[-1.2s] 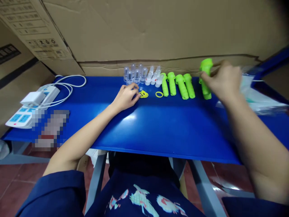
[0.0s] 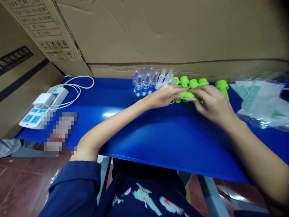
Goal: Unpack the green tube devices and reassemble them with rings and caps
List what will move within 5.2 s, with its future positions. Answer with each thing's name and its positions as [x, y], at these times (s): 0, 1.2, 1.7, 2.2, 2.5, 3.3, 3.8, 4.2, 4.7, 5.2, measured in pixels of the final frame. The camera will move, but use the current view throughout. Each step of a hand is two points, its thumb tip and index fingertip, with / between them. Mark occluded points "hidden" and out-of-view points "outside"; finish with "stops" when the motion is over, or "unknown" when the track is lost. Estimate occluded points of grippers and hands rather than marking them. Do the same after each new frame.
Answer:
green plastic tube: [191, 96] [195, 103] [194, 103] [187, 103] [216, 85] [228, 96] stops
green plastic tube: [223, 90] [223, 90] [223, 90] [223, 90] [224, 91] [228, 94] [223, 88] [179, 98] [176, 104] [177, 105]
yellow ring: [184, 95] [177, 94] [174, 92] [163, 91] [143, 91] [152, 90] stops
yellow ring: hidden hidden hidden hidden hidden hidden hidden [180, 98] [174, 104] [176, 105]
left hand: [182, 95]/[191, 89] [174, 96]/[173, 93] [177, 94]/[170, 97] [154, 91]/[151, 93] [140, 94]/[138, 97] [147, 90]/[155, 83] [170, 94]/[175, 83] [181, 107]/[181, 94] [171, 110]/[171, 99] [175, 111]/[171, 104]
right hand: [189, 98]/[182, 92] [183, 100]/[181, 93] [181, 101]/[180, 93] [183, 101]/[180, 96] [207, 85]/[210, 80] [208, 81]/[216, 85] [215, 89]/[217, 89] [187, 102]/[175, 100] [182, 108]/[171, 106] [185, 108]/[175, 108]

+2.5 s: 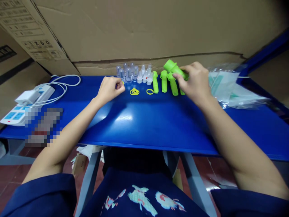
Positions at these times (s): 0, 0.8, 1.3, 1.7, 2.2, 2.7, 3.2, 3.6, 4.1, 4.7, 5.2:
green plastic tube: [177, 72] [187, 82] stops
green plastic tube: [194, 83] [195, 82] [188, 76] [155, 87] [153, 92] [155, 92] [153, 95] [153, 93] [155, 91] [152, 89] [148, 89]
yellow ring: [122, 83] [132, 84] stops
yellow ring: hidden hidden hidden [153, 87] [149, 93] [151, 93] [152, 97] [149, 93] [151, 91] stops
left hand: [120, 86]/[119, 90] [127, 83]/[134, 77] [143, 82]/[147, 73] [153, 93]/[154, 84] [146, 97]/[147, 89] [149, 98]/[148, 93] [152, 100]/[143, 102] [148, 97]/[144, 97] [146, 95]/[148, 91] [147, 91]/[149, 87] [155, 93]/[150, 91]
right hand: [175, 75]/[177, 71] [178, 73]/[186, 77] [181, 78]/[184, 78] [159, 90]/[151, 90] [155, 95]/[148, 95] [157, 95]/[151, 97] [153, 95]/[155, 102] [152, 93]/[155, 97] [153, 91]/[156, 93] [150, 90]/[155, 92] [152, 87]/[157, 93]

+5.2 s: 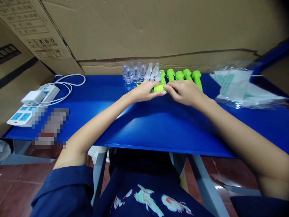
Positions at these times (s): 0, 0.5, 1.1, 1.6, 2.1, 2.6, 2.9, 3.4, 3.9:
green plastic tube: [162, 89] [176, 90] [172, 88] [163, 91] [167, 81] [231, 46] [218, 81] [213, 79] [213, 79]
yellow ring: [160, 89] [169, 91] [159, 85] [150, 85] [151, 77] [135, 73] [139, 82] stops
left hand: [165, 93]/[159, 91] [171, 93]/[167, 96] [156, 85]/[151, 82] [146, 86]/[144, 85] [147, 80]/[146, 84] [130, 76]/[129, 83] [135, 85]/[134, 90] [136, 84]/[136, 90] [132, 94]/[132, 96]
right hand: [162, 87]/[167, 92] [172, 85]/[177, 91] [165, 93]/[167, 91] [159, 94]/[160, 93] [165, 85]/[164, 78] [213, 63]/[213, 58] [207, 78]/[210, 85] [216, 75]/[230, 72] unknown

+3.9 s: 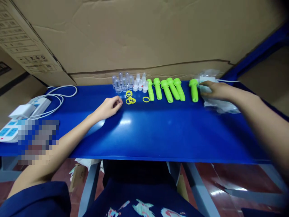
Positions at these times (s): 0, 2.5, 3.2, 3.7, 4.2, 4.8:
white charger with cable: [22, 112] outside hidden hidden outside outside
left hand: [120, 104]/[121, 105] outside unknown

